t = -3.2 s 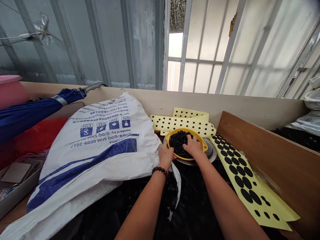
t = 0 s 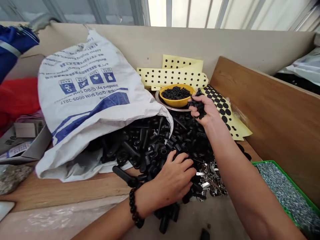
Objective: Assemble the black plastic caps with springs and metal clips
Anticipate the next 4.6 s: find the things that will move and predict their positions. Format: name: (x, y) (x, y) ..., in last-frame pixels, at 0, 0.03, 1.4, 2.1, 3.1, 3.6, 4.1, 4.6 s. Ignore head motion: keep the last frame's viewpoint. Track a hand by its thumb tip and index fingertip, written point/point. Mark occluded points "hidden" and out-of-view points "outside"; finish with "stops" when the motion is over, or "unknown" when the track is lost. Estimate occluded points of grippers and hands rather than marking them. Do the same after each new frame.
handful of small black springs: (198, 107) (198, 107) (199, 169) hidden hidden hidden hidden hidden
left hand: (193, 183)/(196, 175) (194, 187)/(196, 178) (185, 183)/(186, 178) (182, 182)/(186, 173) (265, 177)/(257, 177) (243, 220)/(241, 217) outside (221, 239)/(225, 238)
right hand: (194, 99)/(194, 98) (194, 99)/(194, 98) (198, 170)/(194, 166) (196, 186)/(184, 172) (284, 223)/(277, 201) (241, 203)/(235, 202) (228, 231)/(225, 235) (225, 222)/(225, 229)

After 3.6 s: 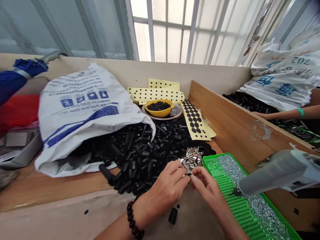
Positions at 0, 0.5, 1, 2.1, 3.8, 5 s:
left hand: (188, 181)/(191, 183) (179, 203)/(183, 204) (176, 199)/(181, 201) unknown
right hand: (192, 175)/(191, 177) (183, 195)/(181, 198) (182, 191)/(182, 196) (176, 189)/(166, 191) (171, 189)/(162, 190) (178, 190)/(168, 177)

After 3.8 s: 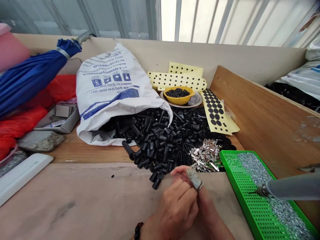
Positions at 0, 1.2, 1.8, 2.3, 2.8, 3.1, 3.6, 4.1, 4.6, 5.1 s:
left hand: (192, 195)/(199, 202) (193, 198)/(192, 208) (194, 189)/(198, 199) (195, 199)/(196, 198) (197, 205)/(198, 210) (190, 209)/(191, 217) (185, 201)/(186, 202) (197, 197)/(208, 196) (205, 200)/(210, 203) (202, 203)/(204, 217)
right hand: (187, 173)/(177, 172) (193, 176)/(184, 162) (188, 175)/(175, 170) (199, 186)/(188, 166) (201, 183)/(187, 170) (197, 191)/(187, 186) (204, 192)/(195, 189) (194, 197)/(184, 185) (201, 182)/(186, 177) (190, 182)/(178, 176)

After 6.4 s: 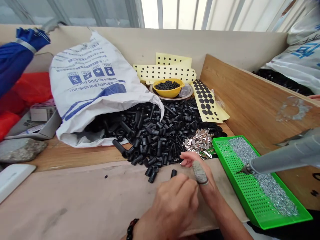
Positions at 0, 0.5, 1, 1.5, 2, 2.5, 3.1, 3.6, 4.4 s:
black plastic cap: (174, 174) (174, 174) (174, 174) (174, 174) (174, 172) (177, 170) (173, 164) hidden hidden
small black spring: hidden hidden hidden hidden hidden (183, 171) (186, 170) (191, 169) (192, 159)
silver metal clip: hidden hidden hidden hidden (180, 159) (180, 159) (180, 159) (180, 159) (188, 159)
left hand: (192, 189)/(194, 198) (193, 181)/(198, 188) (204, 196)/(206, 206) (175, 178)/(175, 175) (172, 175)/(179, 171) (173, 174)/(184, 169) (173, 163)/(174, 157) (189, 199)/(194, 199) (184, 161)/(187, 165)
right hand: (191, 167)/(182, 157) (189, 169)/(171, 160) (192, 171)/(184, 162) (196, 175)/(184, 166) (197, 174)/(185, 169) (199, 177)/(185, 173) (206, 182)/(190, 172) (205, 181)/(195, 173) (198, 167)/(194, 165)

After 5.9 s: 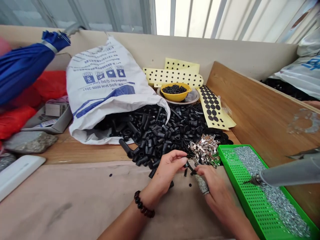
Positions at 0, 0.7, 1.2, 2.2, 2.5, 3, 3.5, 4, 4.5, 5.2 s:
black plastic cap: hidden (192, 176) (185, 181) (183, 187) (181, 186) (179, 185) (179, 185) (181, 188) (182, 190) (176, 187)
left hand: (189, 159)/(188, 156) (193, 173)/(195, 175) (188, 184)/(192, 183) (185, 191)/(191, 188) (185, 189)/(188, 186) (182, 186)/(182, 182) (181, 187)/(184, 186) (183, 187)/(185, 189) (182, 192)/(188, 190) (180, 191)/(182, 180)
right hand: (210, 188)/(196, 177) (204, 183)/(194, 180) (195, 187)/(194, 195) (193, 197)/(188, 202) (192, 192)/(188, 196) (193, 193)/(182, 186) (192, 196)/(182, 192) (194, 196)/(185, 195) (187, 191)/(189, 203) (189, 194)/(182, 194)

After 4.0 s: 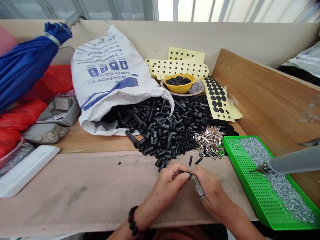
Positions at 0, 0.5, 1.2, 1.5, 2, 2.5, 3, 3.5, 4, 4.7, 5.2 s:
left hand: (188, 174)/(189, 176) (187, 178)/(193, 176) (185, 178)/(187, 168) (183, 176)/(185, 173) (184, 183)/(191, 177) (186, 175)/(188, 176) (186, 182)/(192, 178) (186, 183)/(192, 176) (182, 178)/(187, 173) (183, 182)/(189, 178) (183, 181)/(185, 179)
right hand: (198, 183)/(189, 181) (192, 178)/(193, 188) (193, 180)/(187, 181) (195, 184)/(186, 179) (193, 179)/(190, 186) (197, 183)/(189, 181) (193, 180)/(191, 186) (192, 177)/(190, 184) (193, 184)/(185, 179) (190, 183)/(187, 189) (192, 187)/(183, 184)

